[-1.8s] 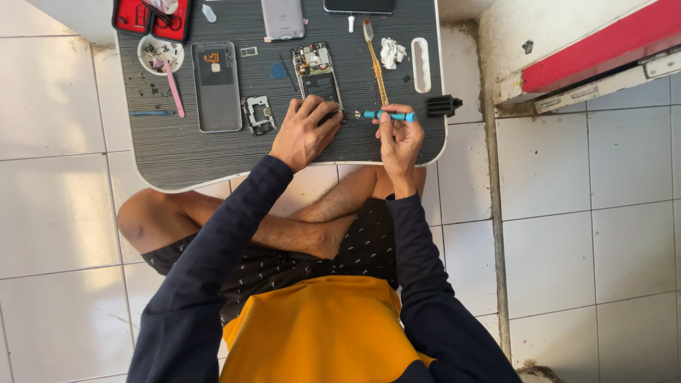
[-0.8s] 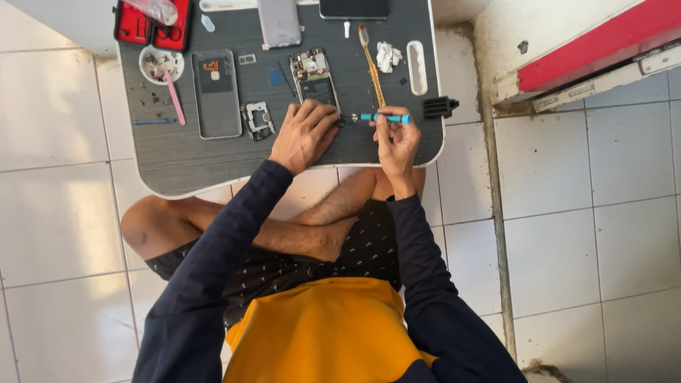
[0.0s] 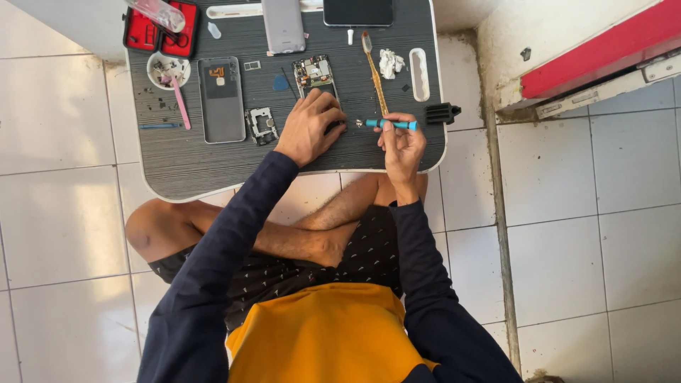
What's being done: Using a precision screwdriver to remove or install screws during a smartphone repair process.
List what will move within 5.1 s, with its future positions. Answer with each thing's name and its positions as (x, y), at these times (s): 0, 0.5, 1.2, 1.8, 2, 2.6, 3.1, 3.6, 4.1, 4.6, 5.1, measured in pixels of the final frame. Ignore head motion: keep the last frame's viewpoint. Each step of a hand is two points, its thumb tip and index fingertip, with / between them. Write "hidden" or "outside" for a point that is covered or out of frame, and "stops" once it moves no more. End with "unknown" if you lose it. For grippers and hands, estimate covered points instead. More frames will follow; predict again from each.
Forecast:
blue precision screwdriver: (385, 123) (387, 123) (387, 123) (387, 124) (390, 124) (408, 124) (413, 137) (414, 137) (410, 135) (405, 140) (400, 142)
left hand: (343, 125)/(341, 121) (343, 121)/(340, 121) (343, 122)/(340, 123) (344, 123)/(343, 125) (347, 123)/(346, 123) (370, 116)/(373, 115) (365, 119)/(372, 117) (362, 121)/(362, 107) (350, 117)/(350, 105) stops
right hand: (387, 122)/(384, 117) (390, 121)/(386, 117) (390, 121)/(385, 119) (391, 121)/(386, 118) (394, 120)/(388, 118) (415, 124)/(407, 118) (421, 137)/(412, 131) (421, 138)/(414, 132) (417, 134)/(408, 128) (411, 141)/(404, 135) (406, 145)/(400, 136)

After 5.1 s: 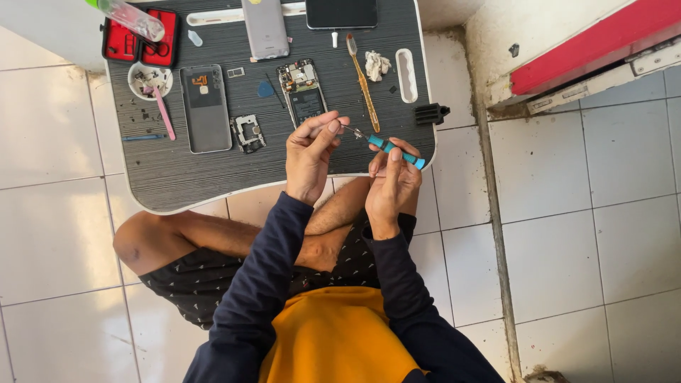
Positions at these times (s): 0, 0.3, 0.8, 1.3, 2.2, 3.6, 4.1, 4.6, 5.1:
blue precision screwdriver: (389, 148) (388, 148) (390, 149) (401, 145) (404, 145) (403, 148) (407, 146) (418, 159) (421, 161)
left hand: (336, 125)/(336, 111) (337, 126)/(337, 112) (333, 125)/(334, 110) (338, 117)/(342, 119) (345, 122)/(352, 119) (349, 123)/(354, 121) (357, 121)/(363, 120) (360, 129)/(368, 126) (360, 134)/(368, 131)
right hand: (395, 151)/(389, 142) (397, 151)/(389, 142) (398, 151)/(390, 144) (409, 146)/(401, 139) (412, 147)/(405, 139) (411, 150)/(406, 141) (413, 146)/(407, 138) (427, 162)/(421, 152) (431, 164)/(422, 153)

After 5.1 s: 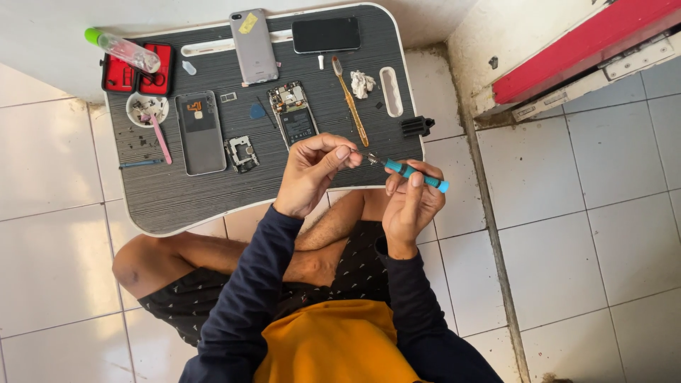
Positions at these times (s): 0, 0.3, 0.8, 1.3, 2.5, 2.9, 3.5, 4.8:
blue precision screwdriver: (408, 172) (407, 176) (409, 176) (399, 147) (332, 112) (331, 112) (327, 118) (322, 122)
left hand: (347, 149)/(354, 147) (349, 152)/(355, 151) (354, 152)/(360, 153) (353, 144)/(355, 143) (324, 140)/(319, 139) (322, 140)/(318, 139) (325, 120)/(330, 113) (318, 127)/(306, 77)
right hand: (417, 175)/(409, 165) (417, 178)/(410, 169) (417, 175)/(408, 169) (402, 142)/(393, 139) (331, 110)/(332, 119) (329, 111)/(332, 120) (319, 123)/(331, 125) (308, 118)/(329, 127)

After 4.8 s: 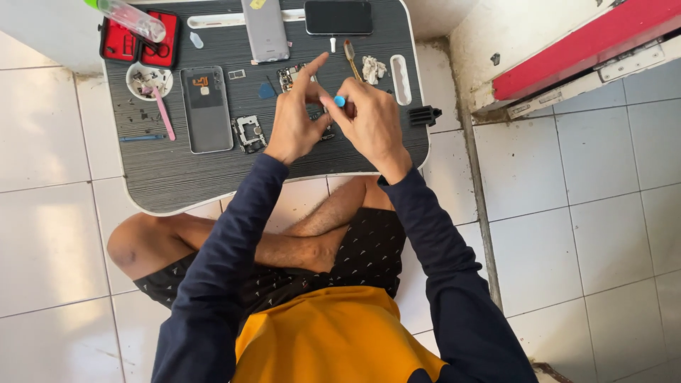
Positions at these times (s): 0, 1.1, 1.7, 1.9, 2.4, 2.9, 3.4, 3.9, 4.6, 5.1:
left hand: (330, 109)/(324, 56) (337, 118)/(335, 113) (339, 127)/(329, 105) (336, 119)/(328, 116) (335, 117)/(331, 113) (336, 116)/(332, 110) (341, 119)/(335, 110) (338, 119)/(330, 109) (338, 119)/(337, 114) (337, 119)/(336, 118)
right hand: (324, 98)/(345, 109) (323, 112)/(332, 100) (332, 110)/(338, 112) (328, 107)/(336, 107) (325, 106)/(337, 110) (334, 104)/(342, 109) (335, 104)/(345, 113) (328, 106)/(339, 113) (330, 109)/(340, 111) (327, 112)/(340, 119)

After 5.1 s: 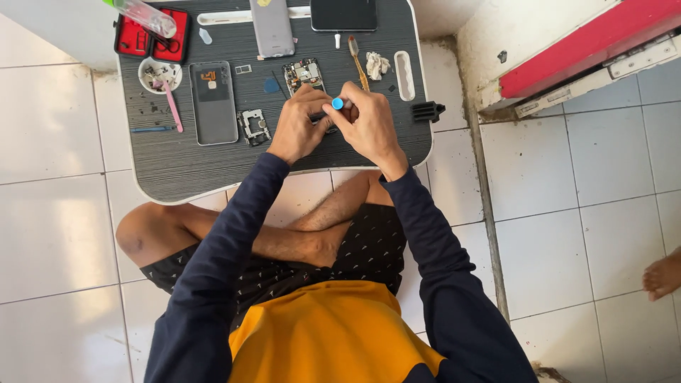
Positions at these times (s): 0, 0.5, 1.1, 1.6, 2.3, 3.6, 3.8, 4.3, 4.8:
blue precision screwdriver: (336, 105) (346, 101) (339, 101) (334, 102) (363, 107) (346, 109) stops
black motherboard cover frame: (253, 127) (253, 127) (253, 127) (253, 127) (253, 127) (305, 111) (308, 115) (307, 141) (282, 125)
left hand: (340, 113)/(339, 112) (326, 133)/(322, 108) (328, 134)/(321, 114) (327, 134)/(322, 113) (235, 150)/(224, 134) (281, 102)/(295, 118) (284, 108)/(295, 113) (292, 135)/(294, 130) (265, 122)/(273, 129)
right hand: (329, 105)/(342, 112) (341, 105)/(338, 103) (331, 107)/(330, 108) (325, 107)/(328, 107) (358, 106)/(356, 97) (318, 128)/(310, 132) (313, 136)/(303, 143) (313, 144)/(310, 142) (362, 137)/(358, 129)

